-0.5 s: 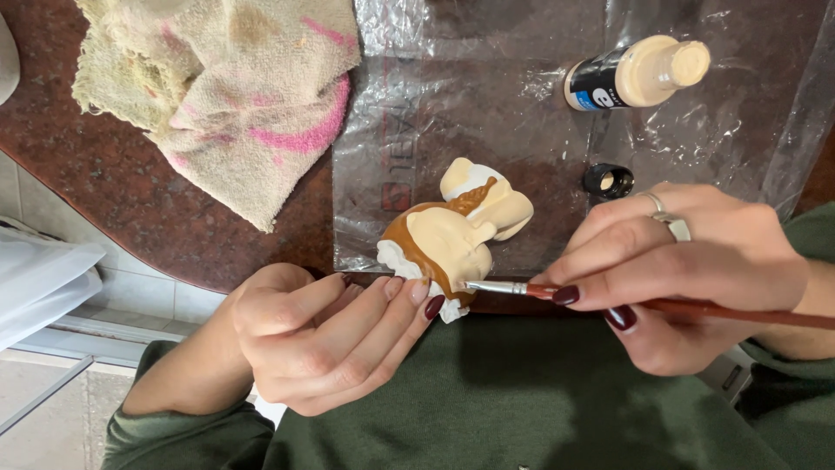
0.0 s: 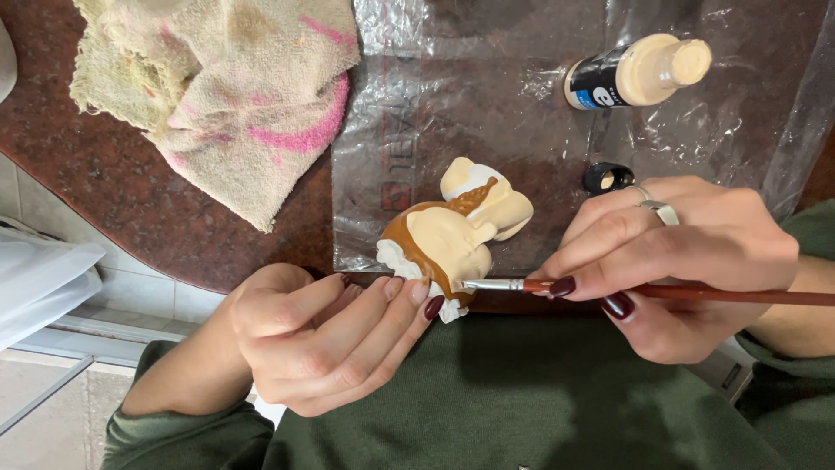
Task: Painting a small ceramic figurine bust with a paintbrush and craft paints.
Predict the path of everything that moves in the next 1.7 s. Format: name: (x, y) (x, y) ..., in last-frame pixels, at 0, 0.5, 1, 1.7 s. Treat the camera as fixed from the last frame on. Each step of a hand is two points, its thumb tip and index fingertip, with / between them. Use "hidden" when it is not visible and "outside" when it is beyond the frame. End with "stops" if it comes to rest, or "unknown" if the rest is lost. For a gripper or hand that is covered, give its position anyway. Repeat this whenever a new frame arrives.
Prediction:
right hand: (610, 292)/(581, 268) (614, 287)/(583, 265) (609, 282)/(582, 260) (601, 276)/(575, 254)

